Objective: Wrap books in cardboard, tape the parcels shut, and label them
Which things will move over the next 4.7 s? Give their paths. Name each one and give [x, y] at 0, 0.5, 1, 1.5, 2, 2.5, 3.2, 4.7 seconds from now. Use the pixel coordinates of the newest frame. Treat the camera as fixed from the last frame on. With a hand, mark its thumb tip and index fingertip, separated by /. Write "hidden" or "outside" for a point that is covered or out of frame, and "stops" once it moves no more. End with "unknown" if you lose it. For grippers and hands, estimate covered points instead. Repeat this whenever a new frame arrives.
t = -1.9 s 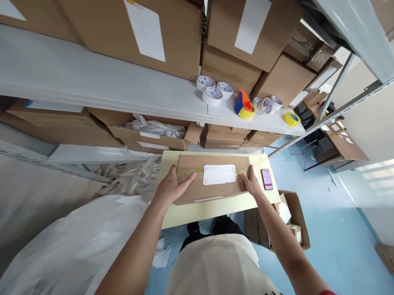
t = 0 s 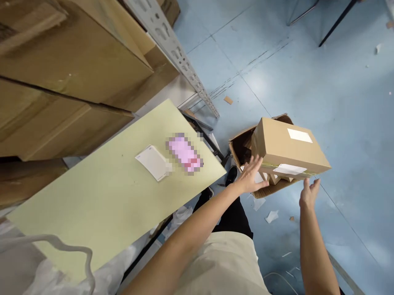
left hand: [270, 185]/[263, 158] [213, 202]/[214, 188] [160, 206]/[166, 198] [165, 199]/[167, 198] [145, 239]/[145, 223] outside outside outside
right hand: [307, 178]/[316, 173] [231, 188]/[234, 179] [183, 204]/[183, 201] [174, 207]/[175, 200] [162, 228]/[154, 224] outside outside outside

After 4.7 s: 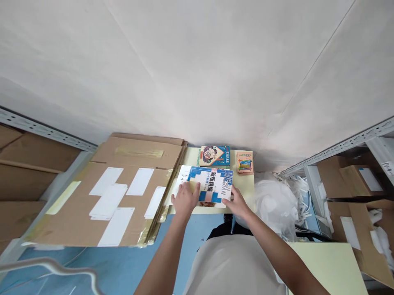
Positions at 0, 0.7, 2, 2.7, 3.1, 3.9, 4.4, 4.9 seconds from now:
blue and white textbook: [210, 185] [238, 191] outside outside outside outside outside outside
left hand: [197, 183]/[191, 183] [224, 186]/[224, 185] outside outside outside outside outside outside
right hand: [222, 201]/[225, 185] [257, 185]/[252, 172] outside outside outside outside unknown

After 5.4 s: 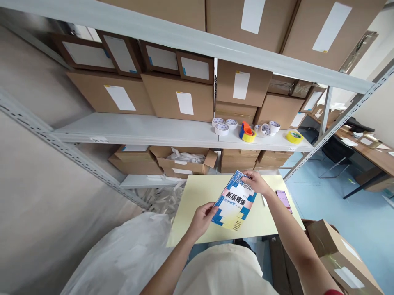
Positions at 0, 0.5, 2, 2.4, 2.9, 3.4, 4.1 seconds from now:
blue and white textbook: [235, 201] [236, 202] [201, 198] [200, 192] [198, 192] [200, 189] [200, 189]
left hand: [220, 208]/[219, 208] [218, 207]/[221, 208] [189, 219]/[189, 210] [188, 214]/[188, 204] [191, 215]/[188, 205] [204, 202]/[204, 198] [244, 133]/[240, 130]
right hand: [239, 179]/[239, 179] [248, 203]/[244, 195] [209, 210]/[212, 201] [208, 207]/[209, 197] [205, 215]/[211, 201] [234, 196]/[236, 192] unknown

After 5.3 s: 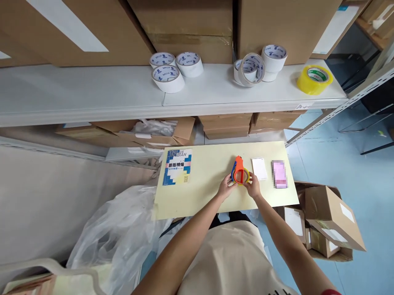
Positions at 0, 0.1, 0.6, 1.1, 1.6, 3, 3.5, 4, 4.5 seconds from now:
white foam wrapping sheet: hidden hidden hidden hidden hidden [11, 260] [62, 230] [74, 227] [171, 209]
left hand: [238, 183]/[233, 173] [239, 183]/[234, 172] [230, 188]/[223, 177] [195, 206]/[194, 202] [118, 242]/[119, 238] outside [29, 290]/[28, 293] outside [127, 224]/[129, 211]
right hand: [243, 181]/[247, 173] [243, 181]/[247, 172] [245, 183]/[248, 172] [225, 188]/[223, 181] [152, 224]/[146, 224] outside [8, 233]/[37, 205] [108, 221]/[133, 208] [202, 215]/[216, 212]

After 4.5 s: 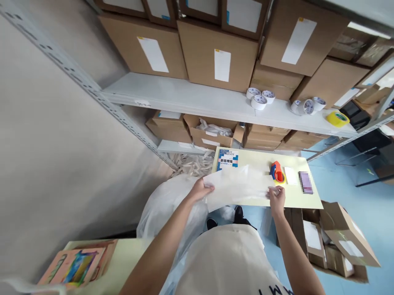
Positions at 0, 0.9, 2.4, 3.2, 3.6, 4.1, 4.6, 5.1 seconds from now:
blue and white textbook: [228, 160] [228, 160] [236, 158] [261, 187] [259, 189] [262, 188] [258, 179] [246, 183]
white foam wrapping sheet: [239, 185] [241, 192] [236, 192] [236, 192] [236, 192] [242, 191] [255, 182] [245, 186]
left hand: [214, 187]/[212, 180] [238, 198]/[233, 184] [229, 165]/[230, 163] [251, 197]/[252, 190] [249, 201]/[250, 189] [252, 200]/[253, 189] [258, 183]/[258, 182] [238, 188]/[237, 183]
right hand: [269, 188]/[276, 189] [256, 197]/[253, 185] [245, 166]/[247, 165] [268, 195]/[268, 192] [264, 199]/[264, 193] [267, 195]/[267, 194] [256, 192]/[256, 187] [251, 195]/[255, 189]

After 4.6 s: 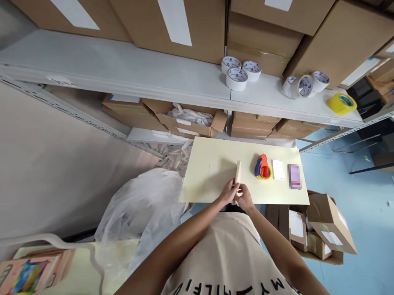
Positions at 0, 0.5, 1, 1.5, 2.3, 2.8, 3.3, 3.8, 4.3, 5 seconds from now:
blue and white textbook: [238, 178] [226, 180] [227, 181] [229, 180] [216, 180] [211, 171] [207, 156] stops
white foam wrapping sheet: [236, 179] [226, 183] [227, 184] [228, 181] [217, 182] [212, 173] [208, 157] stops
left hand: [238, 182]/[239, 180] [217, 185]/[217, 179] [216, 186]/[219, 182] unknown
right hand: [234, 193]/[236, 186] [231, 194]/[237, 186] [233, 191]/[236, 186] [229, 188]/[232, 183] [223, 193]/[227, 185] [219, 189]/[222, 179] [215, 176]/[219, 165] [238, 190]/[242, 182] [234, 196]/[233, 186] [190, 258]/[190, 244]

